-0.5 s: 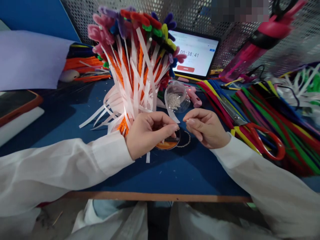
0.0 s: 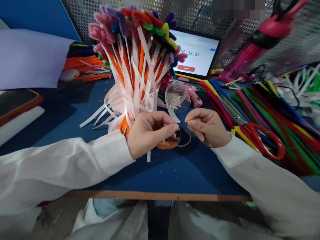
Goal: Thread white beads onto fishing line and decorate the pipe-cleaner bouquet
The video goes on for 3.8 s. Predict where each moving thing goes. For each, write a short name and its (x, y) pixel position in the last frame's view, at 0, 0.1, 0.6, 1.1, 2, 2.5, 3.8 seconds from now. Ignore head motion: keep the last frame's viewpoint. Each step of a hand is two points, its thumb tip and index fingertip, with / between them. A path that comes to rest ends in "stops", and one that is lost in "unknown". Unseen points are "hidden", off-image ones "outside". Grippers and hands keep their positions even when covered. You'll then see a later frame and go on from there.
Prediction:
fishing line with white beads: (190, 139) (190, 139) (190, 138) (189, 138) (190, 138) (195, 143) (208, 147)
left hand: (184, 129)/(176, 131) (185, 130)/(177, 131) (189, 136)/(177, 134) (189, 138)/(180, 138) (192, 137)/(185, 130) (193, 112)/(187, 116) unknown
right hand: (187, 122)/(185, 122) (186, 123)/(184, 122) (184, 125)/(183, 126) (183, 127)/(182, 127) (187, 123)/(187, 123) (201, 106)/(187, 112) (196, 127)/(185, 139)

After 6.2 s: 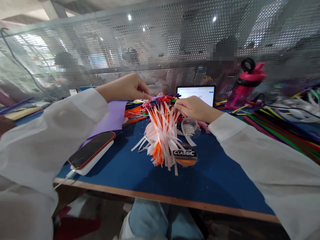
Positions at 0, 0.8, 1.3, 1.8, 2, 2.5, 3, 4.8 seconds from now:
fishing line with white beads: (163, 97) (160, 95) (159, 94) stops
left hand: (150, 100)/(148, 100) (151, 91)/(150, 93) unknown
right hand: (176, 106)/(175, 114) (171, 98)/(174, 102) (170, 98)/(173, 102) (170, 99)/(173, 102) (169, 98)/(173, 102) (169, 98)/(173, 102) (166, 98)/(171, 100) (167, 94)/(168, 94)

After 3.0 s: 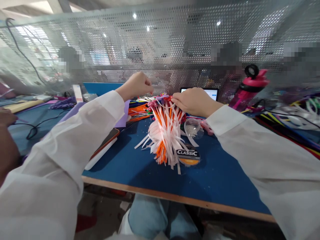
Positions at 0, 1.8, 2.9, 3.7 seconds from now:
right hand: (173, 100)/(177, 101) (174, 95)/(175, 95) (176, 93)/(176, 94) (175, 97)/(175, 98)

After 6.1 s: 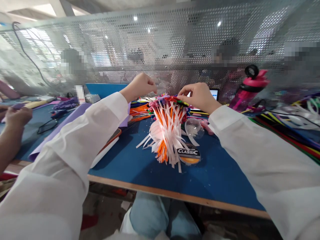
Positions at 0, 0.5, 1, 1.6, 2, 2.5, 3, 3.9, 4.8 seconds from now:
fishing line with white beads: (167, 95) (166, 95) (167, 96) (211, 149) (211, 153) (212, 155) (210, 154) (208, 147) (207, 132)
right hand: (178, 97)/(178, 97) (177, 97)/(178, 98) (180, 99)/(180, 100) (221, 139)/(221, 140) (223, 144)/(221, 143) (205, 150)/(203, 148) (205, 141)/(204, 147) (210, 142)/(208, 143) (207, 128)/(208, 131)

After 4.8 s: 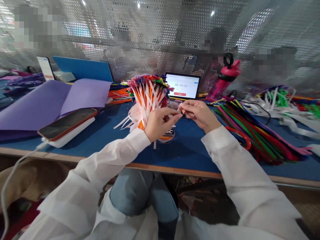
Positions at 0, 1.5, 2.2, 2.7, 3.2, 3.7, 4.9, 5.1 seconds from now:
fishing line with white beads: (179, 109) (174, 124) (174, 127) (173, 129) stops
left hand: (180, 115)/(180, 116) (170, 104)/(169, 107) (167, 105)/(167, 108) (168, 109)/(167, 112) (168, 110)/(167, 112) (171, 114)/(170, 116) (177, 119)/(175, 122) (177, 120)/(176, 123)
right hand: (180, 106)/(181, 109) (175, 125)/(176, 128) (176, 127)/(178, 130) (174, 119)/(175, 121) (174, 119)/(175, 121) (177, 115)/(176, 115) (177, 120)/(178, 118) (177, 120)/(178, 119)

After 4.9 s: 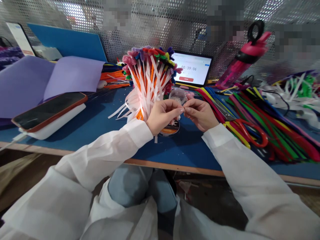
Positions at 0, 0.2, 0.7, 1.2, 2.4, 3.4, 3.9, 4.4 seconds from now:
fishing line with white beads: (179, 122) (180, 122) (180, 123) (180, 122) (181, 116) (182, 116) (182, 115) (184, 111)
right hand: (184, 109)/(185, 108) (185, 109)/(185, 108) (184, 110)/(184, 109) (183, 110)/(184, 110) (184, 107)/(183, 107) (184, 107)/(182, 108) (187, 105)/(184, 108) (212, 85)/(206, 91)

